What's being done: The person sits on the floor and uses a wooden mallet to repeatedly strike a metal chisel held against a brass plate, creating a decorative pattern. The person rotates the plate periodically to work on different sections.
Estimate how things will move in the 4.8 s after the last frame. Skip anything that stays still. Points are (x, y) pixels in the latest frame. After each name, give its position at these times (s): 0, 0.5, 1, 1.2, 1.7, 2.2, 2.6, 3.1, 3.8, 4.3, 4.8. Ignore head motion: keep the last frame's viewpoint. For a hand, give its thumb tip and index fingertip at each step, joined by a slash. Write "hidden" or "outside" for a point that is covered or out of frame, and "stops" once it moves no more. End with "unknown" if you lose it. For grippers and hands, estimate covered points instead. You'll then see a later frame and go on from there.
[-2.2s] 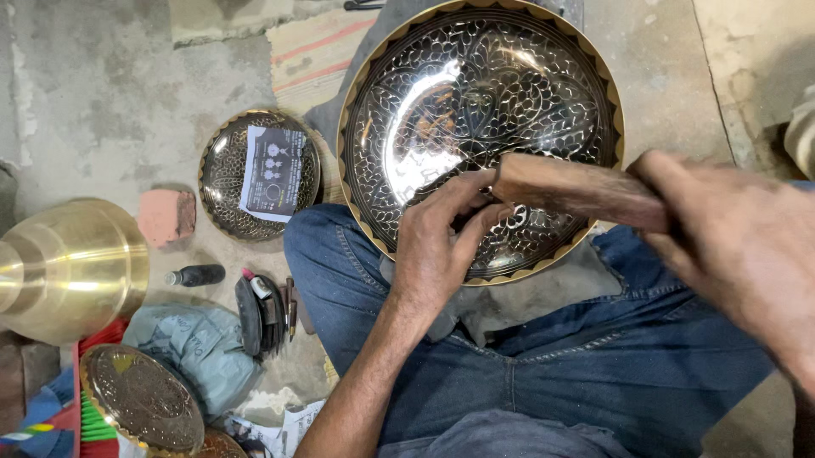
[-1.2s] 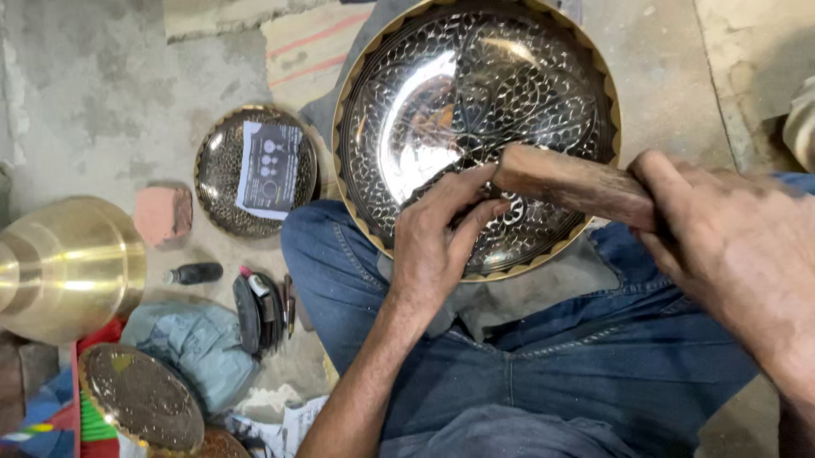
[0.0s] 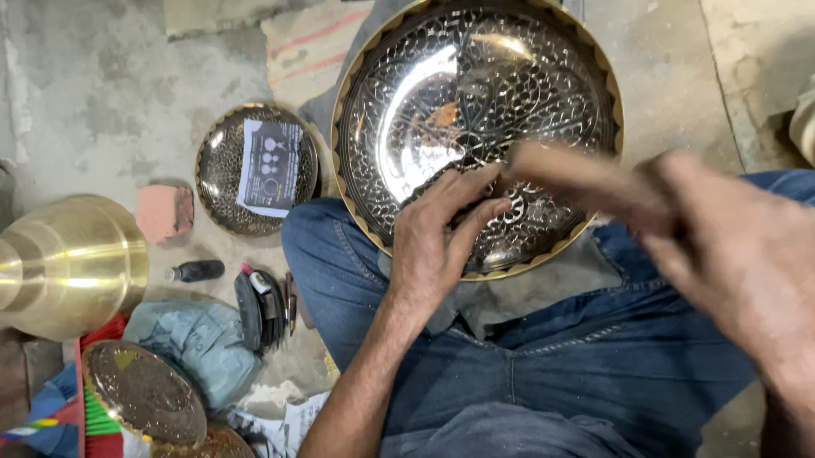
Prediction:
wooden mallet: (593, 186) (585, 191) (664, 134) (622, 174) (582, 200) (623, 179) (616, 195) (605, 209) (596, 189) (614, 123) (601, 111)
small metal chisel: (498, 184) (501, 184) (501, 184) (501, 184) (495, 190) (506, 186) (510, 187) (510, 193) (488, 177) (497, 173) (502, 156)
left hand: (504, 207)/(492, 166) (504, 207)/(496, 168) (504, 211)/(502, 173) (502, 211)/(501, 173) (503, 207)/(501, 159) (501, 210)/(505, 166) (499, 211)/(511, 165) (499, 216)/(514, 171) (494, 205)/(487, 163) (515, 186)/(501, 159) (511, 181)/(505, 148)
right hand: (631, 217)/(642, 181) (637, 240)/(651, 198) (647, 216)/(692, 177) (632, 232)/(663, 194) (634, 243)/(652, 205) (634, 239)/(667, 193) (627, 254)/(660, 209) (640, 258)/(662, 214) (639, 245)/(658, 195) (604, 189)/(639, 129) (601, 162)/(630, 111)

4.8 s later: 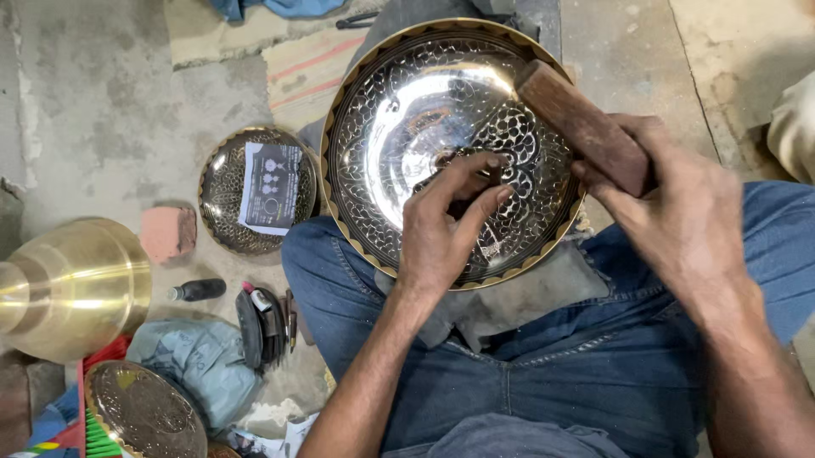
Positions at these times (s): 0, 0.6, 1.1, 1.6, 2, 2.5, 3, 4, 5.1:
wooden mallet: (587, 129) (587, 138) (585, 151) (604, 133) (585, 151) (586, 153) (589, 148) (703, 77) (644, 123)
right hand: (589, 176)/(615, 128) (650, 172)/(650, 116) (654, 165)/(657, 134) (636, 167)/(647, 124) (661, 169)/(671, 154) (647, 183)/(657, 149) (658, 162)/(665, 136) (648, 134)/(704, 67) (638, 188)/(682, 162)

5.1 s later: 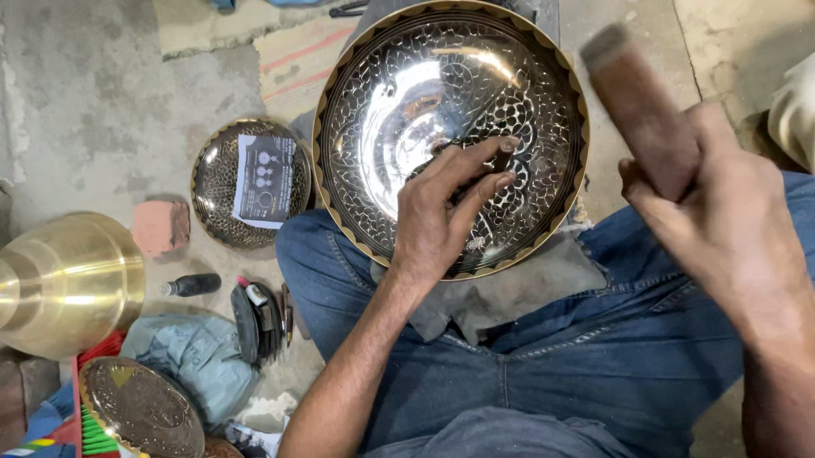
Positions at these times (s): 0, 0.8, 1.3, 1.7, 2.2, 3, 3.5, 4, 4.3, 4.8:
wooden mallet: (643, 112) (678, 106) (674, 107) (757, 109) (612, 147) (571, 145) (576, 145) (570, 148) (577, 145) (607, 133)
small metal chisel: (503, 158) (509, 153) (511, 156) (511, 152) (492, 147) (485, 159) (487, 157) (488, 157) (491, 154) (489, 149)
left hand: (504, 184)/(503, 147) (508, 181)/(512, 139) (510, 182)/(512, 134) (505, 180)/(506, 136) (498, 175)/(495, 138) (496, 179)/(488, 140) (496, 178)/(489, 139) (497, 179)/(492, 138) (494, 181)/(489, 141) (495, 171)/(493, 135)
right hand: (637, 178)/(681, 151) (640, 166)/(663, 155) (655, 172)/(671, 140) (644, 159)/(695, 121) (640, 202)/(656, 152) (643, 176)/(653, 151) (647, 161)/(672, 147) (635, 180)/(656, 154) (627, 169)/(642, 151) (640, 187)/(665, 152)

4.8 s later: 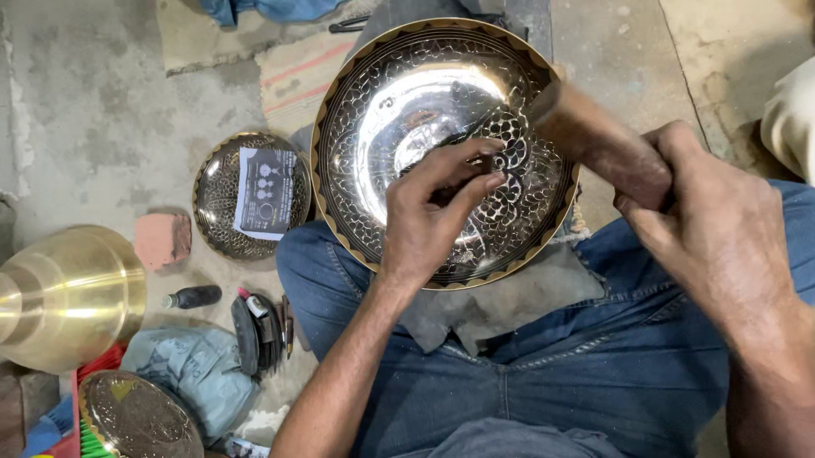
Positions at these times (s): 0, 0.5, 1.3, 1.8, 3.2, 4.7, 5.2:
wooden mallet: (602, 144) (580, 151) (570, 153) (575, 148) (590, 132) (596, 140) (630, 102)
right hand: (637, 197)/(660, 162) (622, 185)/(626, 138) (626, 181)/(645, 153) (628, 178)/(646, 150) (627, 171)/(653, 148) (640, 175)/(651, 145) (627, 169)/(673, 155)

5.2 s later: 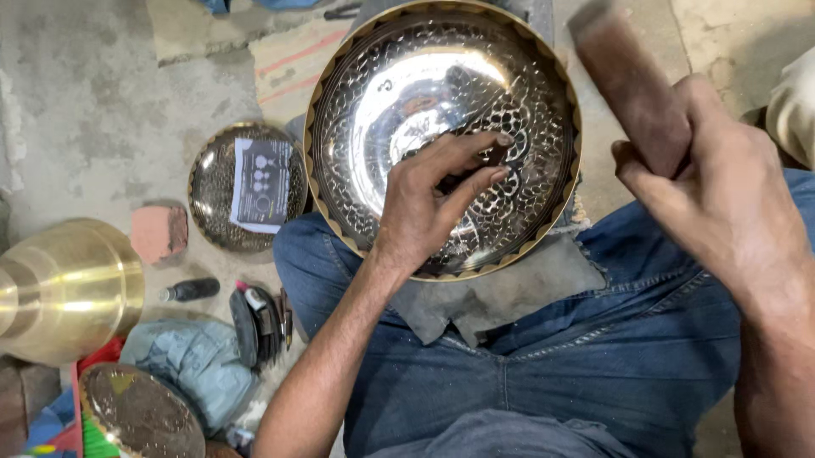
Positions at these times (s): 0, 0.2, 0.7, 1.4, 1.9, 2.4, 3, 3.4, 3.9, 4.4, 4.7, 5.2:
wooden mallet: (633, 89) (595, 128) (620, 101) (627, 151) (650, 177) (713, 250) (772, 317) (814, 209) (634, 146) (581, 196) (591, 160) (557, 165)
small metal chisel: (498, 151) (498, 149) (499, 152) (430, 188) (462, 200) (446, 215) (451, 212) (463, 198) (488, 180) (472, 202) stops
large engraved brass plate: (442, 140) (442, 140) (442, 140) (442, 140) (442, 140) (442, 140) (442, 140) (442, 140) (442, 140) (457, 150) stops
left hand: (496, 176)/(496, 141) (495, 176)/(496, 141) (495, 180)/(499, 141) (440, 206)/(426, 179) (476, 219)/(464, 191) (455, 232)/(440, 204) (460, 228)/(446, 198) (477, 217)/(459, 186) (504, 199)/(486, 173) (486, 217)/(468, 191) stops
right hand: (628, 158)/(676, 143) (635, 165)/(654, 125) (631, 167)/(667, 141) (588, 199)/(627, 163) (599, 222)/(623, 194) (664, 283)/(692, 263) (744, 287)/(768, 274) (775, 251)/(797, 240) (596, 197)/(641, 151) (559, 235)/(585, 216) (618, 220)/(642, 160) (628, 182)/(642, 160)

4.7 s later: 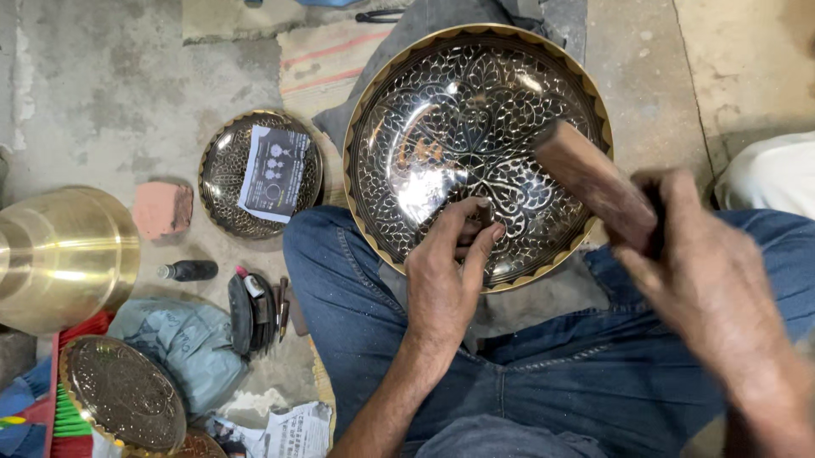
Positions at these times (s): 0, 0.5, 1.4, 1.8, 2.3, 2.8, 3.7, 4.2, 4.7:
wooden mallet: (599, 186) (566, 187) (563, 166) (576, 143) (571, 199) (571, 204) (574, 193) (595, 163) (575, 218)
right hand: (619, 245)/(648, 191) (632, 210)/(646, 191) (629, 208)/(650, 177) (628, 216)/(637, 180) (647, 231)/(656, 210) (655, 235)/(658, 218) (628, 231)/(621, 193) (642, 251)/(649, 213) (649, 264)/(650, 220)

